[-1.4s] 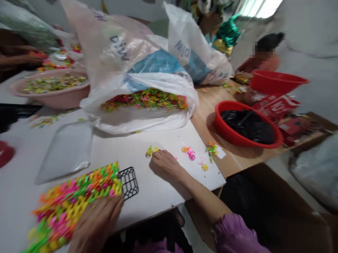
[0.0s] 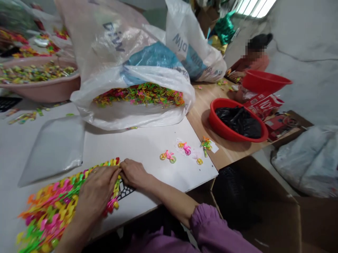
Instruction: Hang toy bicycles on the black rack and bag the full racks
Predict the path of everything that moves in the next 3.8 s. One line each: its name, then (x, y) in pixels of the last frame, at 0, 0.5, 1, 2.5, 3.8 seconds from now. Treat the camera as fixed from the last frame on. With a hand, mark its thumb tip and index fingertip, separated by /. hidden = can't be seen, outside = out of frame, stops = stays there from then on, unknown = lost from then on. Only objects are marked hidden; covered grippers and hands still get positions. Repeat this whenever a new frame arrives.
pink toy bicycle: (184, 148) (184, 146) (181, 156) (137, 152) (137, 162)
small wrapped candy: hidden hidden hidden (29, 111) (121, 175)
right hand: (120, 174)/(119, 171) (189, 145)/(190, 146) (182, 153)/(182, 156) (136, 151)/(141, 154) (143, 162)/(142, 162)

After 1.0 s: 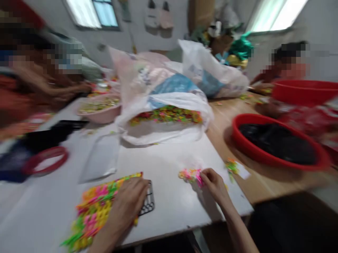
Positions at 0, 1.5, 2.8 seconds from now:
pink toy bicycle: (197, 176) (153, 167) (153, 177)
small wrapped candy: hidden (87, 132) (139, 188)
left hand: (144, 189)/(146, 186) (92, 130)/(95, 132) (151, 185)/(149, 182)
right hand: (197, 172)/(198, 176) (154, 167)/(157, 170) (157, 178)/(157, 178)

